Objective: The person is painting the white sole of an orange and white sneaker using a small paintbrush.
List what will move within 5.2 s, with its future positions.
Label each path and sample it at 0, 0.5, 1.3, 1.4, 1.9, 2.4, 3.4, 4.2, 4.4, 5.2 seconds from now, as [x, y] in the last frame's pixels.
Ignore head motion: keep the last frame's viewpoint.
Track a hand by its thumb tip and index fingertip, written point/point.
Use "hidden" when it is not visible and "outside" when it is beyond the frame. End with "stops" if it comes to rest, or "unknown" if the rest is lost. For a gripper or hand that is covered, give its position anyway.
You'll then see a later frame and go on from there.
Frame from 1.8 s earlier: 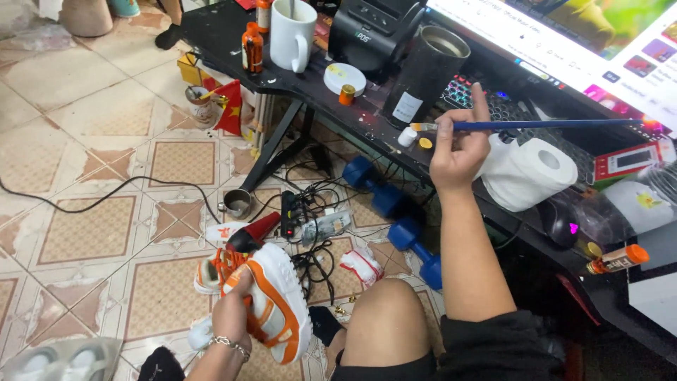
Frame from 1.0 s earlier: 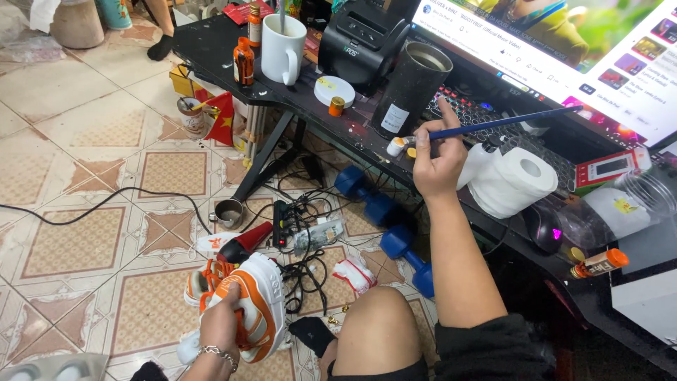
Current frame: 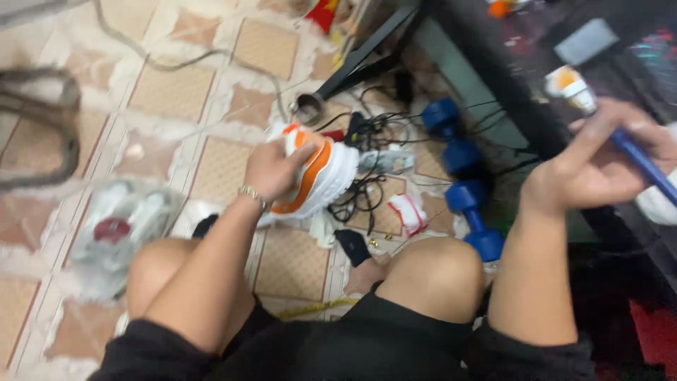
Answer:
orange and white sneaker: [313, 178] [305, 181] [309, 191] [309, 190] [308, 190] [312, 190] stops
long blue paintbrush: [633, 153] [447, 225] [416, 258] [425, 249] [432, 252] [443, 234] [452, 226] [445, 238] [451, 235] [446, 231]
left hand: [311, 147]/[288, 170] [317, 143]/[297, 162] [322, 148]/[291, 168] [322, 147]/[292, 168] [321, 150]/[295, 163] [323, 157]/[295, 171] [326, 166]/[293, 178] [324, 167]/[293, 179] [324, 168]/[293, 177] [323, 169]/[311, 167]
right hand: [611, 111]/[637, 125] [388, 196]/[409, 199] [351, 215]/[364, 222] [362, 204]/[376, 212] [364, 209]/[377, 216] [375, 200]/[389, 205] [381, 192]/[397, 196] [375, 205]/[389, 210] [380, 206]/[397, 210] [376, 204]/[396, 207]

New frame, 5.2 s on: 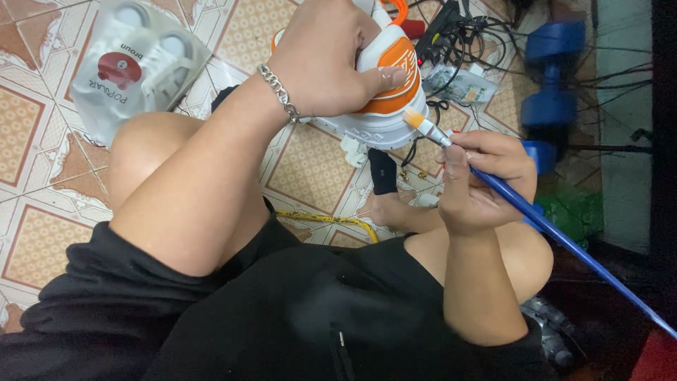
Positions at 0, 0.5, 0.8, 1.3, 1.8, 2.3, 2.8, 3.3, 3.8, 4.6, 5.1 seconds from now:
long blue paintbrush: [537, 219] [535, 217] [534, 216] [536, 213] [533, 206] [541, 204] [537, 209] [547, 206] [524, 235] [536, 233] [503, 232]
left hand: [392, 74]/[376, 65] [393, 74]/[374, 64] [392, 75]/[374, 62] [393, 75]/[376, 64] [391, 74]/[369, 69] [390, 80]/[371, 69] [388, 86]/[356, 74] [388, 73]/[357, 70] [384, 62]/[338, 70] [381, 55]/[332, 67] [379, 57]/[326, 71]
right hand: [451, 149]/[478, 162] [449, 146]/[478, 159] [452, 144]/[478, 156] [456, 137]/[480, 154] [451, 149]/[479, 161] [461, 134]/[486, 150] [446, 149]/[469, 161] [464, 138]/[489, 147] [422, 157]/[446, 174] [457, 137]/[472, 156] [417, 156]/[433, 170]

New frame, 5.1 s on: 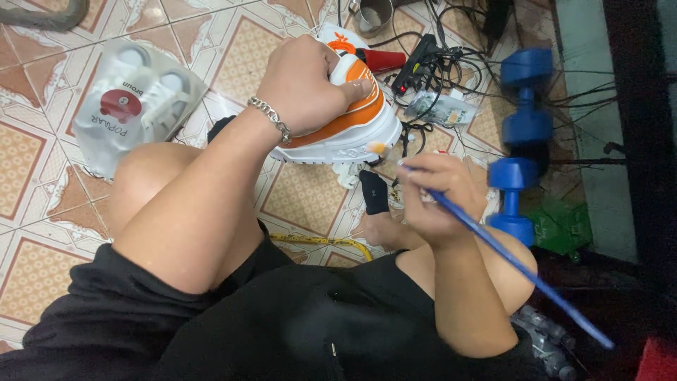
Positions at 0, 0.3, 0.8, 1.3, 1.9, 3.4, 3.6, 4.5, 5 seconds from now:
orange and white sneaker: [346, 122] [346, 120] [344, 120] [350, 114] [351, 107] [338, 137] [339, 138] [355, 93] [344, 81]
long blue paintbrush: [484, 237] [484, 240] [517, 234] [490, 229] [505, 226] outside outside outside [500, 191]
left hand: [362, 84]/[314, 98] [361, 83]/[315, 97] [356, 84]/[316, 98] [363, 86]/[326, 96] [362, 87]/[325, 98] [351, 98]/[324, 128] [352, 99]/[321, 130] [369, 47]/[336, 79] [354, 25]/[332, 50]
right hand: [401, 170]/[415, 182] [403, 168]/[416, 183] [426, 163]/[440, 179] [412, 155]/[426, 165] [434, 144]/[450, 157] outside outside outside [431, 144]/[456, 154]

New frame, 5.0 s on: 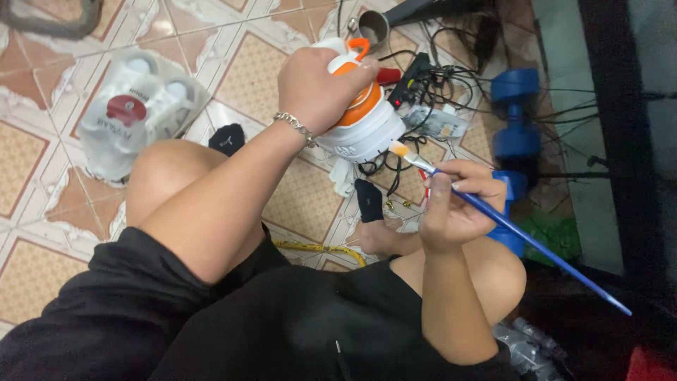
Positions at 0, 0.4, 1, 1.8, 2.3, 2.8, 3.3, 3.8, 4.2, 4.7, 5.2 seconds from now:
orange and white sneaker: [358, 114] [357, 115] [360, 116] [358, 118] [359, 119] [358, 117] [359, 118] [356, 119] [355, 122] [324, 121] [329, 126]
long blue paintbrush: [506, 224] [495, 241] [488, 245] [502, 239] [506, 236] [469, 264] [468, 260] [450, 264] [498, 253] [560, 266] outside
left hand: [370, 66]/[347, 86] [373, 66]/[347, 83] [374, 68]/[344, 83] [374, 72]/[345, 83] [375, 73]/[343, 87] [372, 71]/[340, 85] [371, 71]/[341, 85] [366, 72]/[338, 87] [371, 87]/[343, 97] [344, 92]/[314, 91] [346, 88]/[313, 113]
right hand: [440, 177]/[464, 187] [431, 178]/[455, 192] [421, 181]/[443, 195] [436, 180]/[458, 197] [438, 176]/[458, 188] [398, 196]/[419, 210] [414, 189]/[426, 206] [393, 196]/[406, 208] [433, 171]/[443, 201] [539, 182]/[534, 209] outside

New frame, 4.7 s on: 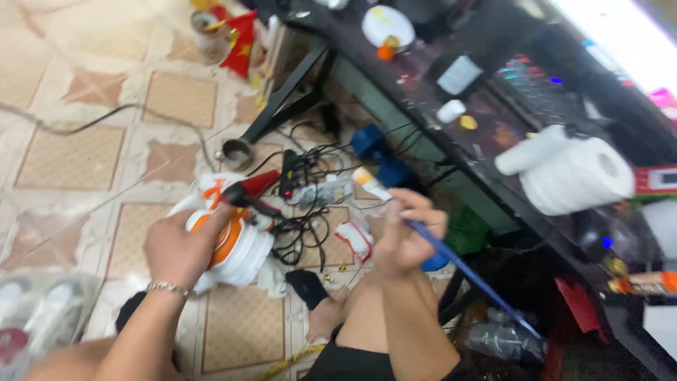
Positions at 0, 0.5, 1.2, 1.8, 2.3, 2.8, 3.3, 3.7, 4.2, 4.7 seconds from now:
orange and white sneaker: [230, 244] [236, 246] [238, 252] [238, 252] [253, 219] [245, 215] stops
long blue paintbrush: [446, 252] [587, 100] [565, 74] [573, 80] [456, 170] [378, 244] [373, 264] [377, 275] [389, 255] [386, 271]
left hand: [231, 215]/[211, 226] [231, 211]/[218, 243] [234, 219]/[219, 244] [233, 220]/[220, 240] [245, 189]/[227, 202] [237, 183]/[225, 199] [239, 185]/[223, 204] [239, 186]/[224, 199] [241, 188]/[224, 204] [244, 188]/[224, 205]
right hand: [393, 202]/[405, 222] [479, 84]/[519, 72] [463, 80]/[493, 68] [470, 77]/[504, 69] [425, 154]/[439, 157] [311, 240]/[333, 235] [297, 251]/[315, 250] [295, 256]/[312, 256] [310, 230]/[326, 234] [300, 255]/[315, 252]

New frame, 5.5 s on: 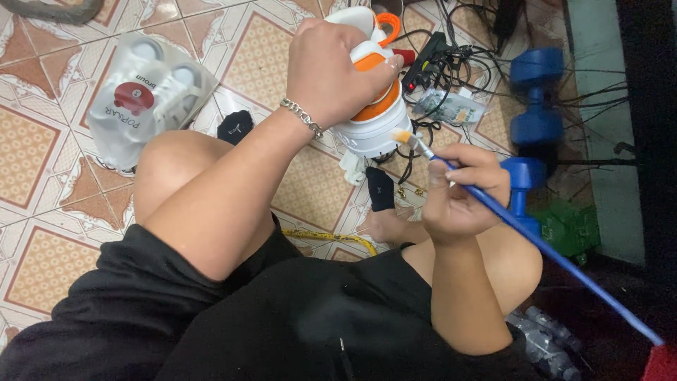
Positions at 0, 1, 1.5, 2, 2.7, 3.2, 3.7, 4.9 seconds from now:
orange and white sneaker: [373, 103] [374, 106] [372, 107] [373, 108] [371, 109] [372, 109] [372, 111] [372, 116]
long blue paintbrush: [520, 230] [543, 205] [541, 217] [526, 231] [516, 244] [528, 246] [517, 242] [509, 254]
left hand: [392, 61]/[357, 70] [392, 67]/[359, 71] [391, 71]/[363, 73] [393, 73]/[364, 73] [395, 84]/[365, 81] [399, 87]/[370, 81] [395, 85]/[363, 82] [398, 86]/[364, 87]
right hand: [434, 162]/[461, 175] [459, 148]/[483, 160] [458, 157]/[481, 173] [434, 171]/[464, 184] [420, 174]/[451, 188] [436, 159]/[460, 175] [419, 169]/[450, 184] [420, 186]/[448, 195]

